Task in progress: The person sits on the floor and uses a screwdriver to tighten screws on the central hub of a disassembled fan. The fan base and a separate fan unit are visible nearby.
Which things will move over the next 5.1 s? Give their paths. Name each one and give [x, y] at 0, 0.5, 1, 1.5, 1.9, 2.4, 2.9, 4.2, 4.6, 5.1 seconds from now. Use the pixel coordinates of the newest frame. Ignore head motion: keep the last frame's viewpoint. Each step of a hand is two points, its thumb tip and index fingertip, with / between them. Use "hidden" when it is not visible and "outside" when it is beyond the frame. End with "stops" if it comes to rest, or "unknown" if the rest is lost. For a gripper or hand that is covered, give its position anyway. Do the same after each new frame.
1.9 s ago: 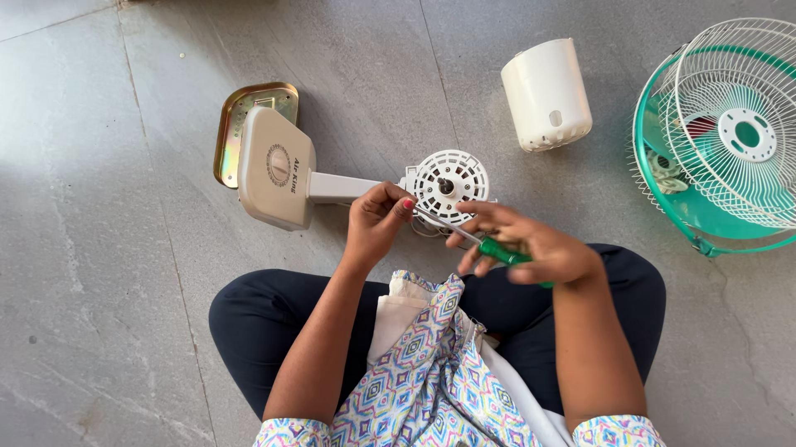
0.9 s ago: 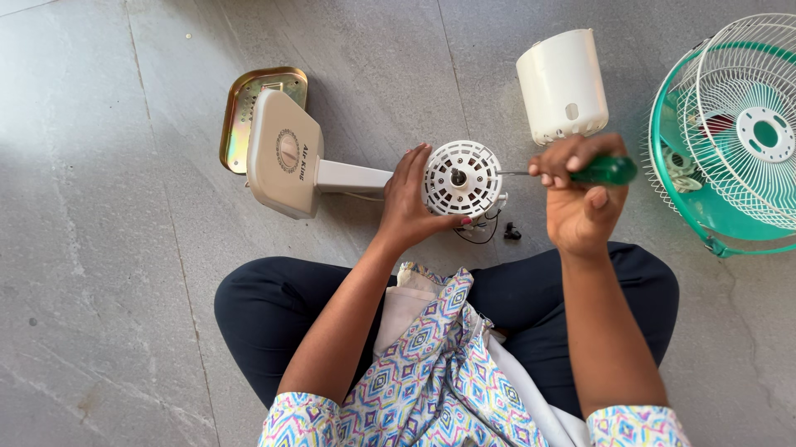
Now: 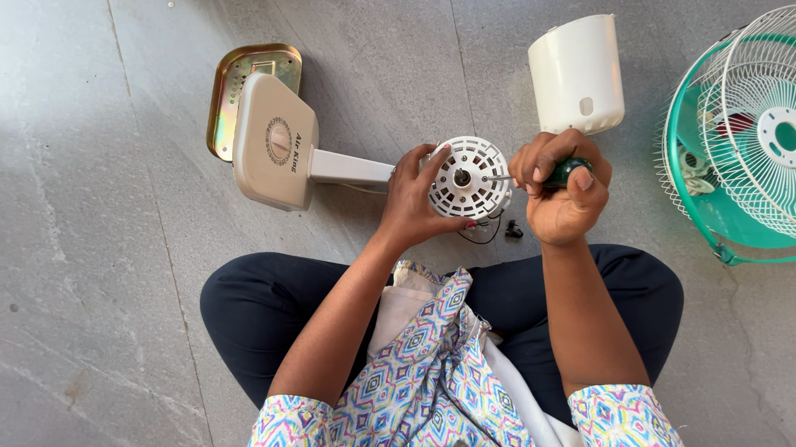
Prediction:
green-handled screwdriver: [560, 174] [546, 182] [543, 169] [626, 173] [589, 216] [581, 211] [617, 209] [547, 201] [527, 190] [504, 178]
right hand: [588, 170]/[546, 177] [579, 180]/[530, 190] [583, 164]/[530, 175] [715, 146]/[624, 201] [676, 184]/[596, 253] [667, 175]/[583, 245] [667, 201]/[605, 211] [576, 199]/[540, 208] [552, 185]/[523, 194] [525, 184]/[507, 168]

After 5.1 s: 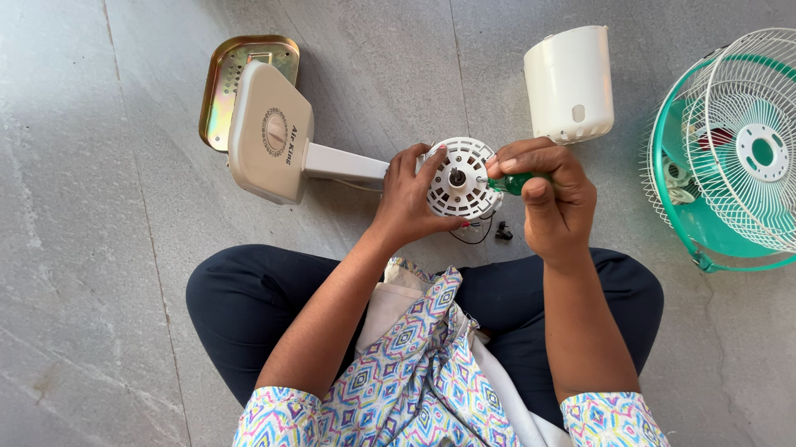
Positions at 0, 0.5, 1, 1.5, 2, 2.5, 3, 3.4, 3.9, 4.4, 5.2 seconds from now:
green-handled screwdriver: [510, 184] [534, 197] [517, 179] [531, 196] [519, 191] [509, 182] [512, 184] [501, 204] [494, 220] [491, 201] [485, 187]
right hand: [531, 191]/[512, 174] [541, 213]/[536, 182] [546, 204]/[534, 169] [582, 183]/[526, 185] [532, 204]/[547, 176] [513, 211]/[500, 160] [544, 177]/[521, 161] [531, 196]/[512, 186] [496, 216]/[508, 209] [511, 201]/[502, 183] [464, 192]/[476, 188]

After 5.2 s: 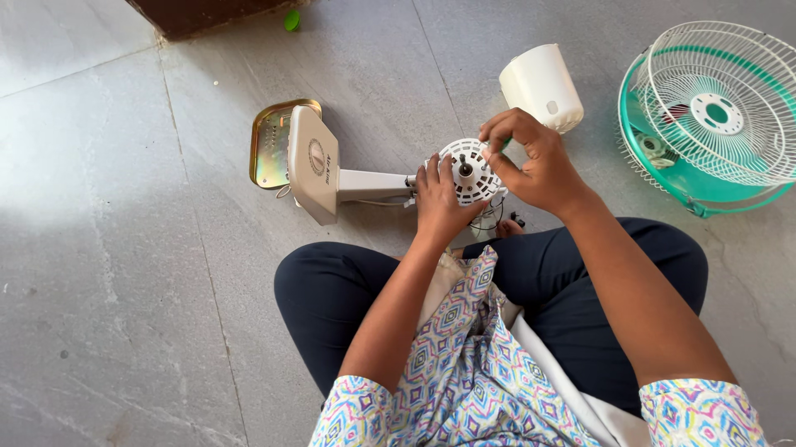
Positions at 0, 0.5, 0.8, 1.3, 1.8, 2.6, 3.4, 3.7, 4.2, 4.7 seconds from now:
green-handled screwdriver: [500, 145] [509, 147] [514, 132] [500, 127] [504, 131] [511, 130] [505, 144] [510, 137] stops
right hand: [484, 156]/[493, 146] [506, 162]/[532, 147] [529, 115]/[525, 117] [507, 116]/[500, 114] [506, 131]/[507, 111] [538, 122]/[525, 116] [501, 153]/[522, 148] [519, 132]/[529, 125] [530, 127]/[517, 121] [520, 130]/[519, 120]

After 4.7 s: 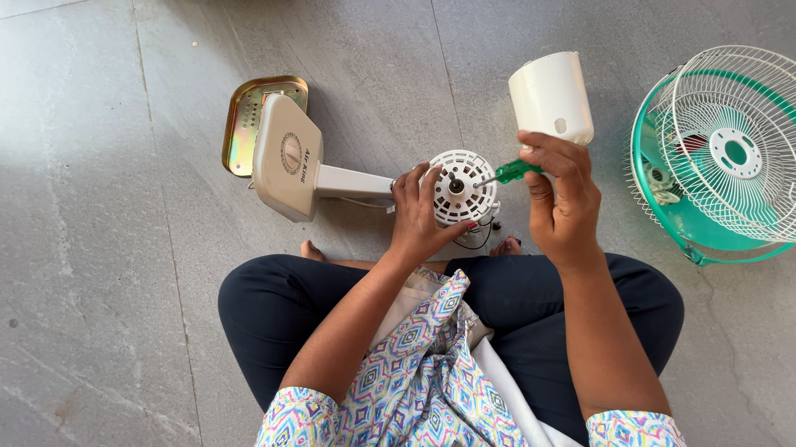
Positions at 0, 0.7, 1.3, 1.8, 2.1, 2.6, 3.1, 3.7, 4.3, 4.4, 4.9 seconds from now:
green-handled screwdriver: [509, 171] [507, 172] [507, 178] [520, 176] [518, 176] [522, 172] [523, 174] [528, 173] [518, 168] [509, 166] [495, 168]
left hand: [472, 226]/[438, 169] [473, 227]/[440, 170] [472, 225]/[430, 166] [468, 218]/[428, 165] [460, 210]/[425, 168] [405, 321]/[410, 304] [224, 327]/[212, 308] [424, 228]/[400, 177] [437, 210]/[425, 164] [442, 211]/[429, 164] [445, 211]/[432, 171]
right hand: [522, 169]/[522, 158] [521, 174]/[523, 164] [526, 179]/[517, 158] [524, 169]/[531, 153] [538, 167]/[526, 154] [517, 174]/[526, 150] [512, 176]/[527, 152] [551, 166]/[553, 143] [536, 163]/[543, 149] [531, 162]/[535, 152] [526, 172]/[516, 165]

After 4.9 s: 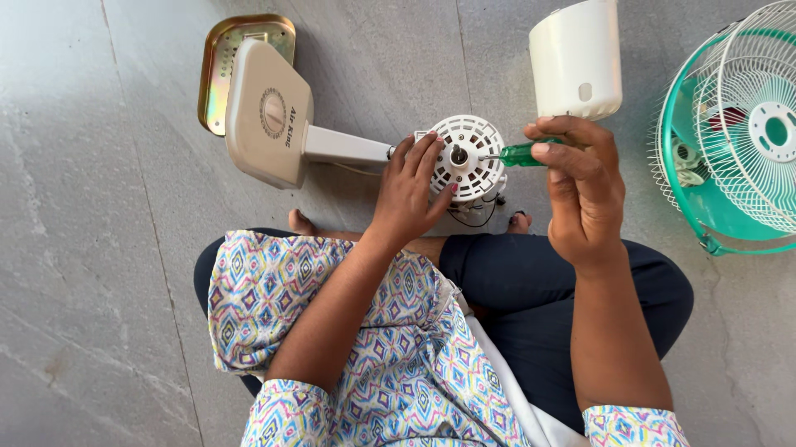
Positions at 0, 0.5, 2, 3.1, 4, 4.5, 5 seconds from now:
green-handled screwdriver: [515, 155] [519, 164] [594, 161] [576, 158] [562, 168] [558, 164] [559, 159]
left hand: [450, 187]/[439, 141] [451, 186]/[439, 140] [470, 205]/[432, 133] [470, 207]/[430, 130] [470, 202]/[437, 124] [467, 203]/[436, 126] [464, 211]/[442, 129]
right hand: [550, 162]/[541, 155] [523, 172]/[547, 162] [617, 153]/[624, 137] [608, 150]/[617, 130] [588, 163]/[598, 142] [585, 159]/[594, 138] [602, 164]/[623, 139]

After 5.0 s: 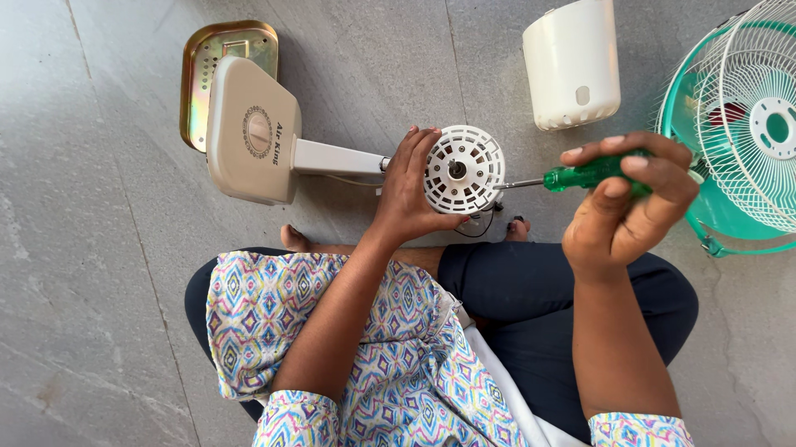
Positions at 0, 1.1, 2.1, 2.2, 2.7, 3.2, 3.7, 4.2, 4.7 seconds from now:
green-handled screwdriver: [562, 179] [521, 173] [554, 156] [552, 154] [537, 154] [519, 150] [515, 151] [500, 159] [498, 164]
right hand: [607, 186]/[629, 158] [542, 182]/[562, 164] [615, 165]/[640, 143] [619, 161]/[638, 140] [590, 162]/[613, 140] [562, 157]/[583, 137] [554, 159]/[574, 140] [516, 184]/[532, 151] [505, 179]/[529, 154]

